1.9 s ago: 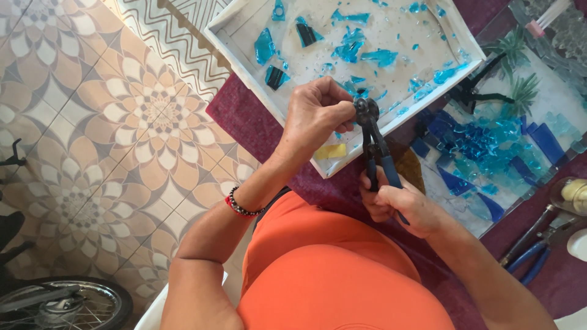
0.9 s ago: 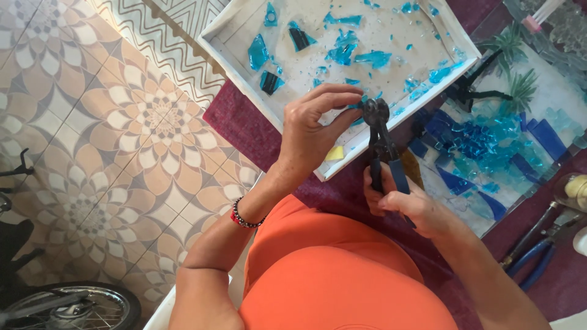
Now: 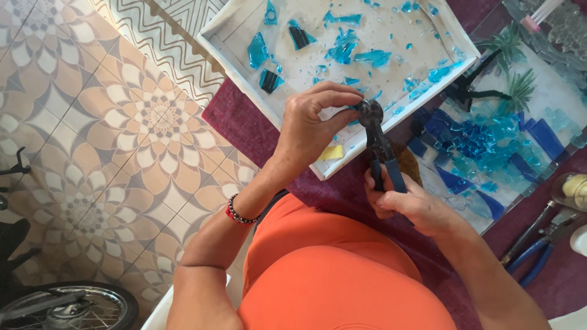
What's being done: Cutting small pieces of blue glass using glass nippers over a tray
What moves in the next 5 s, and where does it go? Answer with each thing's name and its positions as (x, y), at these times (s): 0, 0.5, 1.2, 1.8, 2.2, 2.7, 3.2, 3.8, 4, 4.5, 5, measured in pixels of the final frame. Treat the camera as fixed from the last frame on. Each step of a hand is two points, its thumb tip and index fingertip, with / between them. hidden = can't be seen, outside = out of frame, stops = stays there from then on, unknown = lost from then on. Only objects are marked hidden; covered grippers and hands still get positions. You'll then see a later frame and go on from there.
wheeled glass nippers with blue handles: (379, 147) (379, 148) (381, 148) (379, 149) (378, 148) (378, 148) (376, 149) (377, 149) (376, 147) (392, 151) (468, 177)
small blue glass piece: (358, 107) (354, 106) (361, 106) (360, 106) (360, 105) (360, 104) (357, 106) (357, 106) (356, 103) (355, 95) (387, 109)
left hand: (358, 109)/(362, 97) (362, 117)/(369, 75) (363, 115)/(366, 98) (361, 114)/(363, 98) (361, 113)/(362, 95) (361, 113)/(362, 96) (358, 113)/(361, 97) (358, 113)/(360, 97) (358, 108)/(360, 92) (353, 94)/(359, 81) (377, 106)/(390, 96)
right hand: (377, 202)/(366, 189) (375, 206)/(366, 189) (378, 212)/(363, 194) (374, 208)/(366, 194) (373, 209)/(362, 193) (370, 211)/(361, 194) (373, 213)/(358, 193) (369, 207)/(363, 196) (368, 203)/(364, 192) (385, 211)/(372, 193) (442, 230)/(428, 214)

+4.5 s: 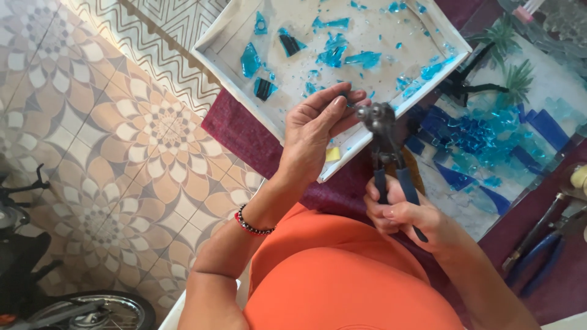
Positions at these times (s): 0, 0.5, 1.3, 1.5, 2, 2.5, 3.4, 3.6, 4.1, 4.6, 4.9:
wheeled glass nippers with blue handles: (388, 153) (465, 176) (534, 226) (531, 217) (486, 175) (470, 147) (468, 126) (464, 126) stops
small blue glass piece: (348, 100) (379, 112) hidden hidden hidden hidden hidden hidden hidden hidden hidden
left hand: (344, 98)/(351, 85) (368, 110)/(382, 99) (461, 154)/(518, 139) (480, 161)/(508, 144) (391, 163)/(421, 161) (340, 106)/(351, 88) (317, 64)/(312, 49) (281, 45)/(317, 16) (287, 45)/(291, 33) (309, 39)/(314, 33) (321, 43)/(314, 40)
right hand: (383, 213)/(371, 195) (441, 230)/(428, 215) (473, 253)/(477, 232) (466, 244)/(474, 226) (419, 202)/(433, 194) (411, 187)/(416, 170) (413, 166)/(415, 151) (410, 168)/(411, 151) stops

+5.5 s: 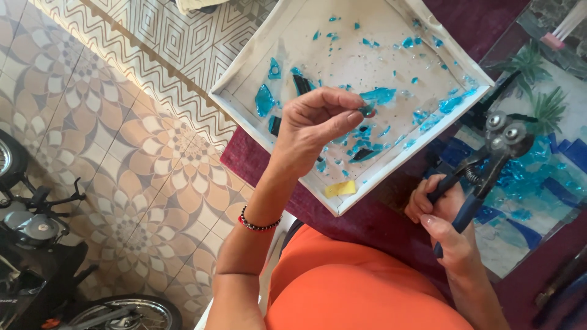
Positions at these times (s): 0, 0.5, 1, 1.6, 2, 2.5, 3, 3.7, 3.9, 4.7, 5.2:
wheeled glass nippers with blue handles: (482, 171) (467, 177) (454, 179) (414, 181) (399, 177) (400, 175) (398, 173) (394, 169) (416, 169) (453, 136) (470, 129)
small turquoise glass shard: (366, 111) (373, 117) (367, 123) (377, 130) (388, 135) (385, 135) (377, 130) (378, 124) (378, 122) (386, 132) (392, 140)
left hand: (357, 120)/(360, 104) (366, 127)/(368, 117) (363, 129)/(343, 98) (376, 138)/(342, 104) (384, 137)/(356, 100) (380, 135)/(357, 96) (347, 108)/(391, 91) (357, 103)/(391, 91) (359, 110)/(372, 81) (375, 123)/(385, 89) (390, 141)/(394, 101)
right hand: (428, 216)/(428, 195) (410, 227)/(416, 198) (410, 233)/(408, 203) (388, 228)/(382, 209) (387, 244)/(369, 211) (388, 234)/(376, 212) (389, 235)/(384, 218) (383, 225)/(377, 208) (400, 229)/(388, 204) (401, 194)/(408, 177) (400, 169)/(411, 167)

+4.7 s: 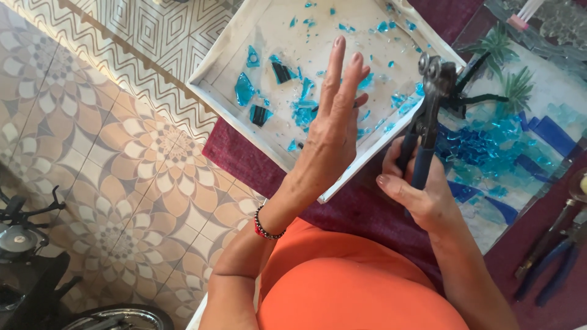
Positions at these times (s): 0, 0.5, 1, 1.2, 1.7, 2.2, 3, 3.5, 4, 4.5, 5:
wheeled glass nippers with blue handles: (428, 115) (444, 105) (476, 84) (480, 84) (480, 81) (475, 95) (485, 92) (480, 92) (477, 87) (477, 86) (397, 162)
small turquoise glass shard: (364, 113) (370, 119) (376, 127) (379, 130) (370, 129) (374, 129) (370, 129) (374, 134) (375, 134) (372, 135) (365, 122)
left hand: (353, 105)/(359, 66) (369, 121)/(369, 79) (372, 136)/(371, 98) (365, 133)/(355, 89) (363, 132)/(365, 126) (367, 132)/(372, 124) (364, 137)/(366, 127) (371, 139)/(369, 127) (372, 138)/(372, 126) (370, 137)/(369, 125) (362, 127)/(361, 117)
right hand: (382, 175)/(388, 158) (379, 149)/(390, 146) (382, 127)/(411, 119) (382, 130)/(415, 117) (388, 133)/(411, 118) (388, 139)/(412, 132) (375, 127)/(410, 123) (380, 130)/(411, 126) (382, 128)/(410, 123) (380, 129)/(409, 121) (392, 226)/(374, 199)

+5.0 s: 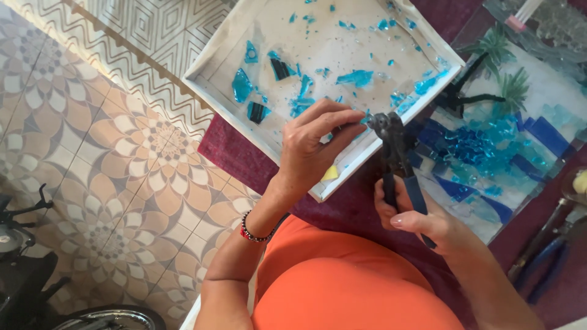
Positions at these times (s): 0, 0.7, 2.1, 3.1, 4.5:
wheeled glass nippers with blue handles: (396, 160) (386, 161) (389, 155) (387, 156) (383, 156)
right hand: (390, 225)/(373, 198) (386, 224)/(364, 195) (378, 210)/(376, 196) (388, 220)/(371, 192) (378, 210)/(373, 195)

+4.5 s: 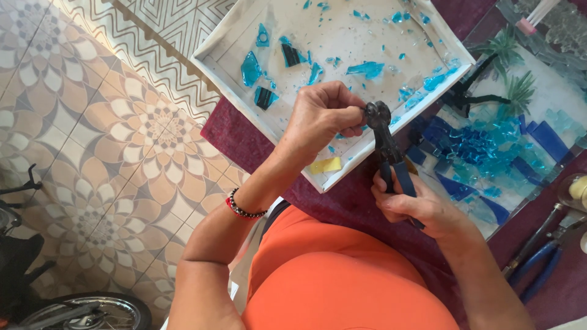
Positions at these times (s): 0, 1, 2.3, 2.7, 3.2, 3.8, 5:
wheeled glass nippers with blue handles: (388, 151) (394, 149) (493, 189) (477, 196) (480, 172) (537, 194) (525, 204)
left hand: (362, 113)/(366, 105) (361, 113)/(368, 89) (452, 152)/(462, 143) (426, 150)/(467, 131) (349, 117)/(356, 101) (301, 109)/(325, 89) (399, 194)/(423, 189)
right hand: (381, 204)/(376, 189) (397, 204)/(373, 187) (452, 252)/(440, 229) (449, 266)/(425, 235) (439, 248)/(416, 211) (477, 236)/(471, 207) (468, 228)/(472, 205)

